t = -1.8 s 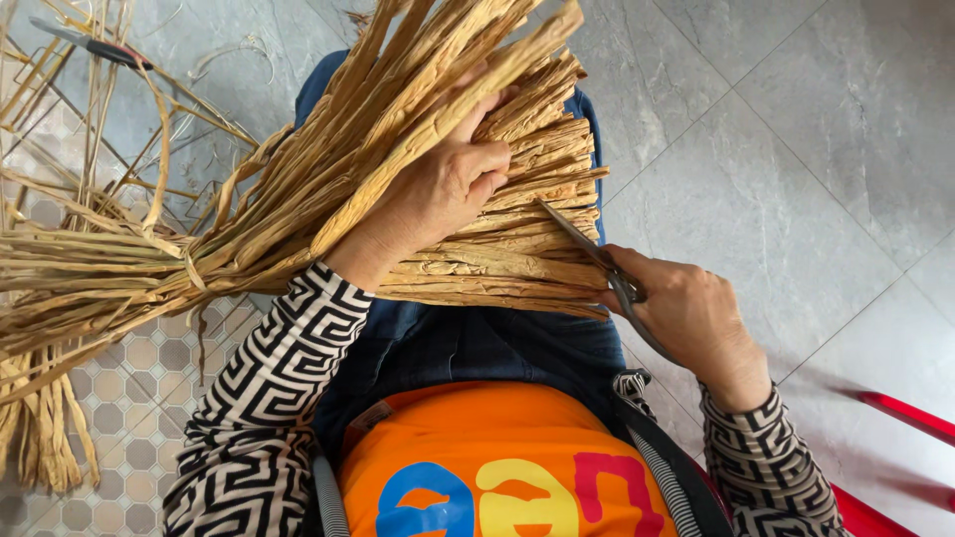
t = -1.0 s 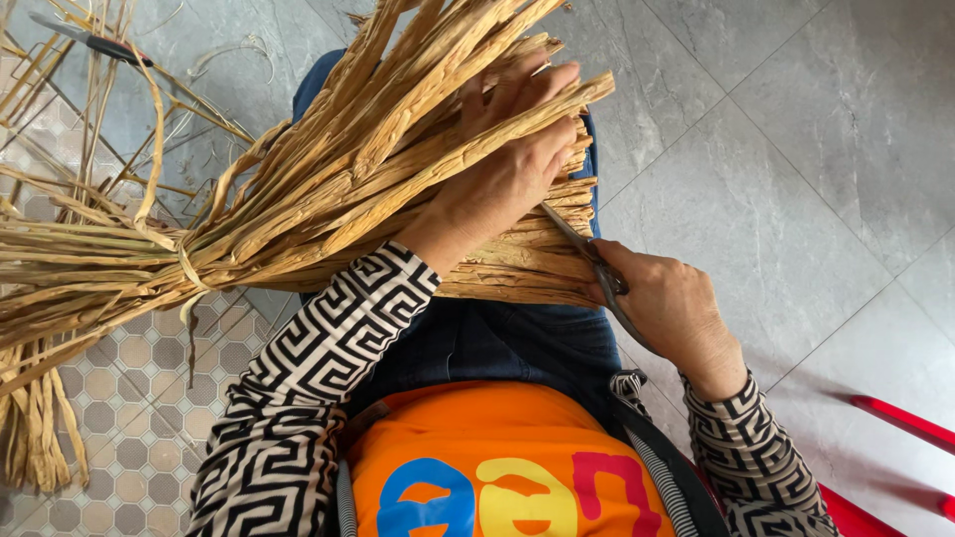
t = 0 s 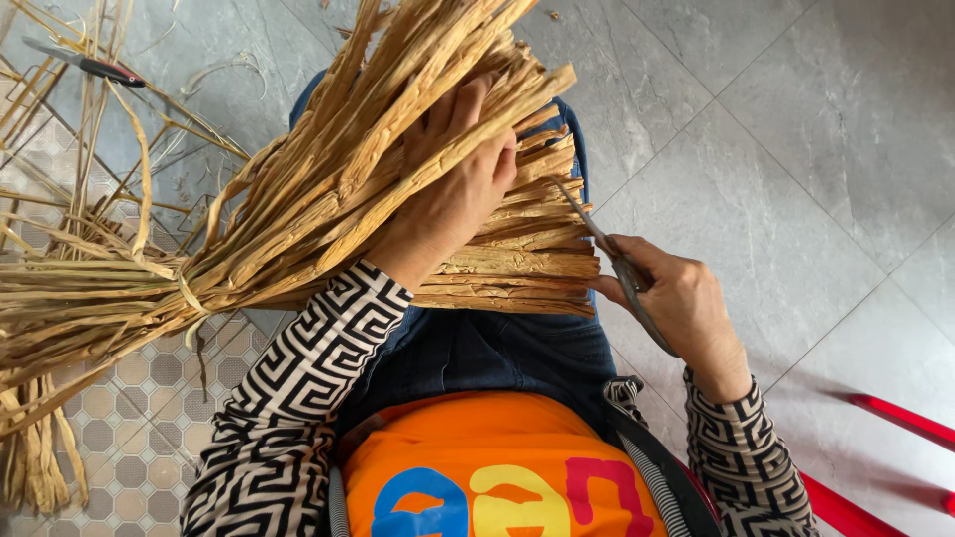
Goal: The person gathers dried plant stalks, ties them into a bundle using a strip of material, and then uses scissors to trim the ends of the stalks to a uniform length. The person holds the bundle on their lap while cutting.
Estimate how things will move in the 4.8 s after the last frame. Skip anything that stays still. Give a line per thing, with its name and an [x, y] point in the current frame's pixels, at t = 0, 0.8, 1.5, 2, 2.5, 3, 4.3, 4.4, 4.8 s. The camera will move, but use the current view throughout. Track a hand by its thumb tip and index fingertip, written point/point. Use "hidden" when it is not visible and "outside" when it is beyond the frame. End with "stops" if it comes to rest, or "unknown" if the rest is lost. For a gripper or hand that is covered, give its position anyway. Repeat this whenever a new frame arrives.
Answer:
metal scissors with gray handles: [615, 261] [619, 223] [604, 224] [633, 254] [611, 270] [604, 273] [617, 283] [618, 285] [636, 283]
left hand: [511, 147]/[498, 140] [513, 160]/[509, 157] [519, 174]/[512, 174] [514, 164]/[522, 148] [503, 218]/[498, 163] [486, 170]/[480, 166] [536, 247]/[522, 208] [539, 243]/[524, 218] [540, 252]/[528, 225]
right hand: [594, 284]/[613, 239] [581, 251]/[611, 192] [569, 243]/[591, 205] [599, 269]/[617, 226] [587, 292]/[607, 251] [580, 298]/[598, 256] [593, 305]/[609, 265] [595, 308]/[612, 268] [608, 303]/[624, 263]

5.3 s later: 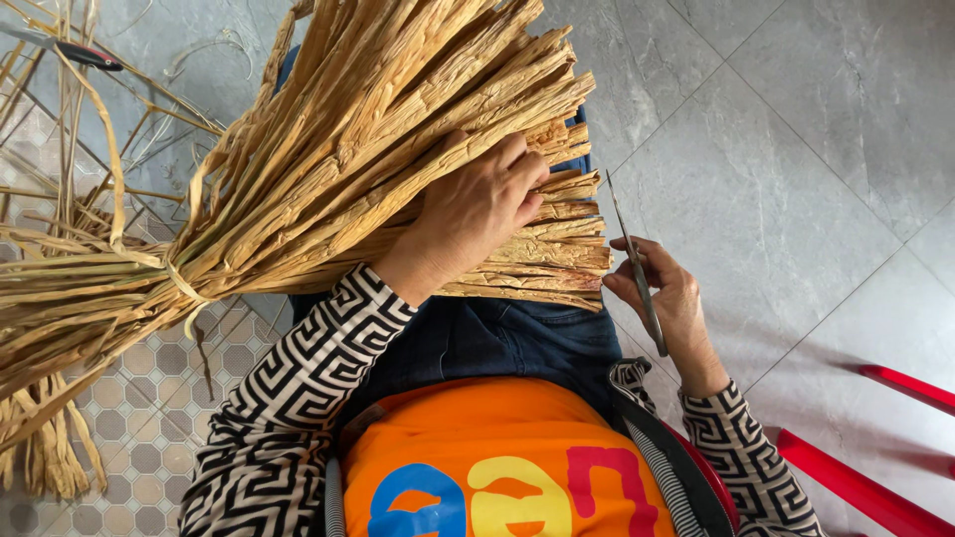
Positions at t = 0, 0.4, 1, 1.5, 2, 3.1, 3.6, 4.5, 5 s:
tied bundle of dried stalks: [310, 209] [311, 210] [314, 209] [314, 208] [316, 209] [314, 208] [325, 206] [331, 220] [318, 261]
metal scissors with gray handles: [634, 260] [621, 251] [619, 237] [622, 233] [625, 224] [621, 225] [640, 209] [561, 187] [610, 183]
left hand: [537, 194]/[533, 179] [545, 201]/[535, 184] [555, 207]/[554, 185] [557, 208]/[555, 191] [556, 208]/[555, 193] [555, 206]/[556, 188] [554, 206]/[561, 188] [348, 112]/[322, 79] [362, 193]/[321, 131]
right hand: [605, 280]/[619, 244] [601, 265]/[613, 229] [599, 252]/[616, 211] [595, 248]/[615, 202] [603, 241]/[623, 196] [607, 235]/[617, 203] [610, 212]/[633, 169] [543, 203]/[566, 163] [584, 191]/[595, 167]

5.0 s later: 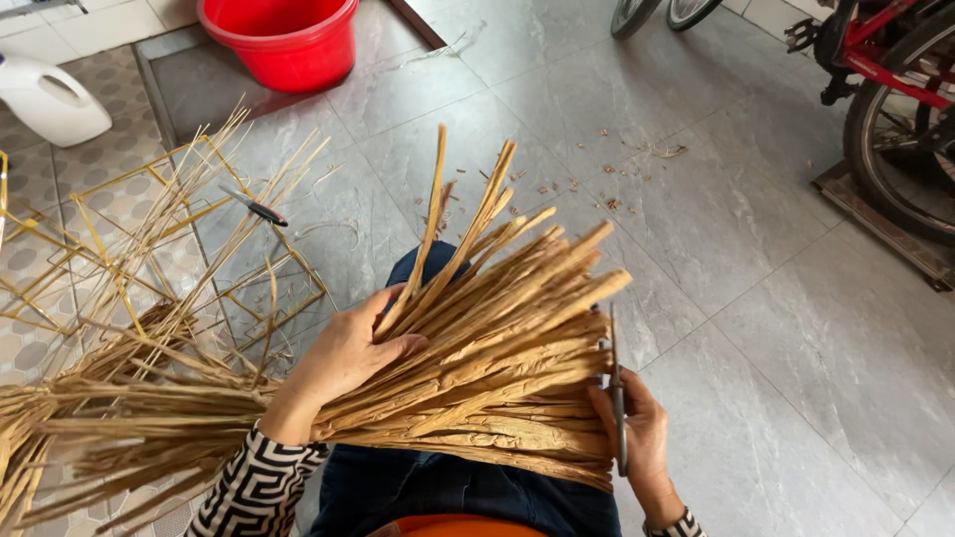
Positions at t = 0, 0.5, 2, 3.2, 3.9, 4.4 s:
tied bundle of dried stalks: [358, 391] [331, 288] [400, 338] [397, 325] stops
metal scissors with gray handles: [616, 389] [743, 405] [614, 435] [601, 482] [649, 471] [660, 437]
left hand: [417, 343]/[400, 293] [367, 167]/[327, 139] [448, 397]/[493, 334] [549, 398]/[547, 352] [547, 369]/[540, 355] [549, 374]/[540, 365]
right hand: [594, 391]/[605, 373] [704, 395]/[713, 370] [584, 450]/[608, 392] [580, 496]/[601, 441] [608, 468]/[632, 431] [620, 444]/[641, 416]

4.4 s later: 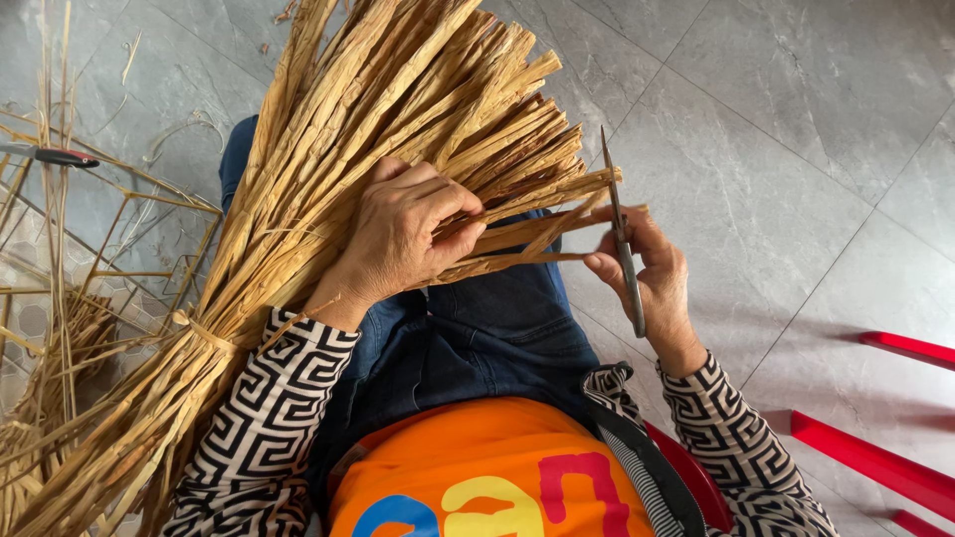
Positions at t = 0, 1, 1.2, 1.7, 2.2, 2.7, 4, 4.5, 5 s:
tied bundle of dried stalks: [291, 243] [292, 244] [294, 246] [295, 244] [296, 243] [296, 243] [299, 244] [300, 244] [315, 247]
metal scissors with gray handles: [622, 236] [595, 255] [592, 263] [640, 247] [586, 256] [617, 243] [599, 201] [607, 207] [577, 199]
left hand: [483, 222]/[470, 217] [487, 209]/[479, 164] [483, 194]/[481, 154] [499, 232]/[485, 223] [509, 193]/[504, 166] [502, 187]/[489, 174] [504, 196]/[502, 169] [506, 196]/[504, 170] [529, 244]/[522, 213]
right hand: [582, 259]/[599, 220] [569, 270]/[585, 246] [574, 280]/[589, 254] [609, 259]/[620, 232] [561, 277]/[582, 244] [585, 259]/[598, 230] [567, 216]/[592, 187] [579, 223]/[600, 201] [554, 223]/[583, 175]

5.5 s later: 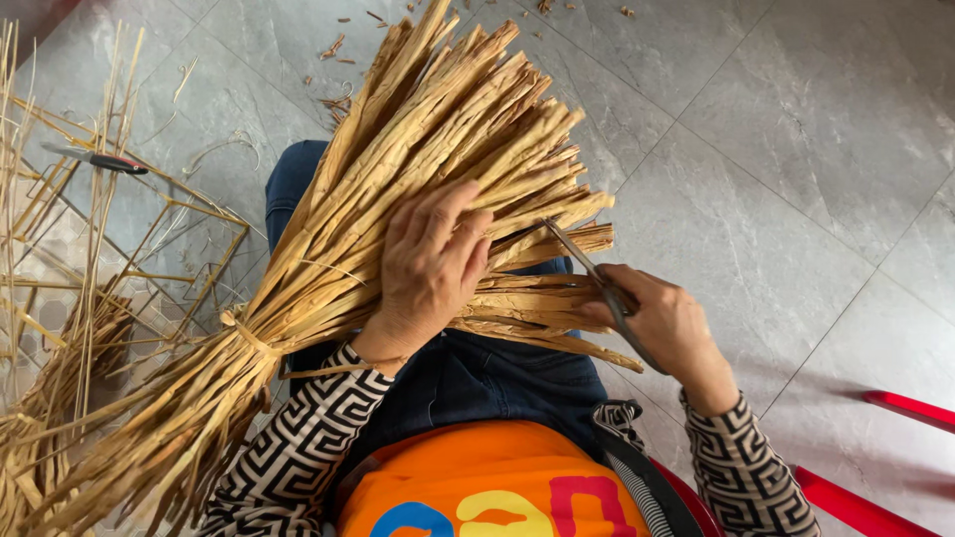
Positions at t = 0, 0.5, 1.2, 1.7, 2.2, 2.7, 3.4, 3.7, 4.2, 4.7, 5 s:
metal scissors with gray handles: [606, 289] [624, 282] [650, 271] [603, 256] [603, 256] [617, 260] [626, 248] [629, 253] [627, 254] [628, 243] [632, 255]
left hand: [491, 236]/[482, 212] [497, 260]/[489, 229] [495, 212]/[470, 173] [484, 192]/[474, 187] [488, 205]/[471, 187] [495, 214]/[477, 202] [499, 223]/[486, 217] [500, 221]/[486, 216] [501, 223]/[488, 218] stops
right hand: [586, 306]/[599, 271] [605, 303]/[623, 264] [613, 288]/[623, 249] [571, 271]/[584, 250] [573, 274]/[584, 252] [586, 275]/[597, 259] [592, 268]/[612, 230] [598, 269]/[612, 245] [597, 271]/[615, 243] [596, 261]/[613, 234] [604, 272]/[621, 247]

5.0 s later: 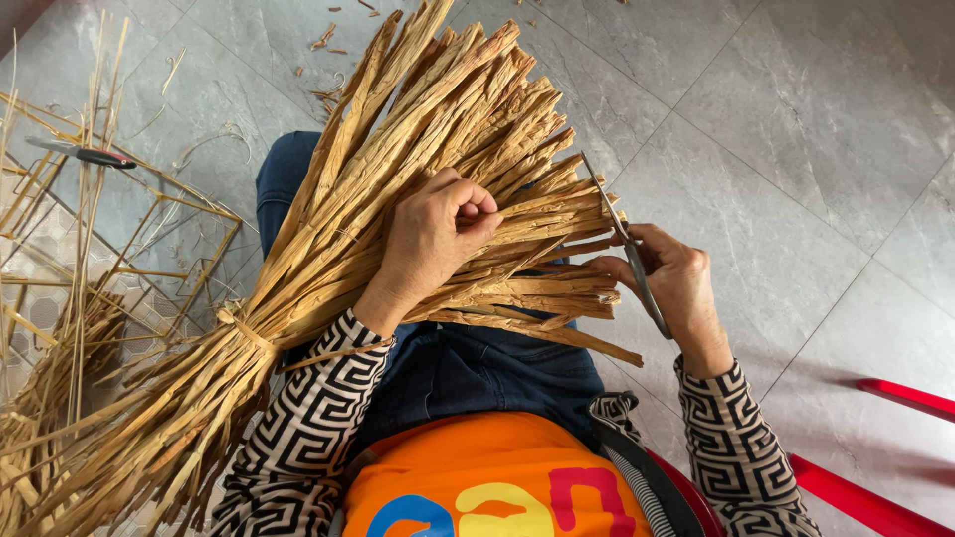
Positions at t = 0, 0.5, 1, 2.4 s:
metal scissors with gray handles: [628, 246] [624, 234] [623, 230] [582, 253]
left hand: [501, 221]/[486, 215] [499, 222]/[486, 217] [500, 222]/[486, 216] [412, 159]/[382, 113]
right hand: [600, 264]/[617, 239] [589, 256]/[616, 220] [592, 250]/[618, 215] [598, 283]/[587, 228]

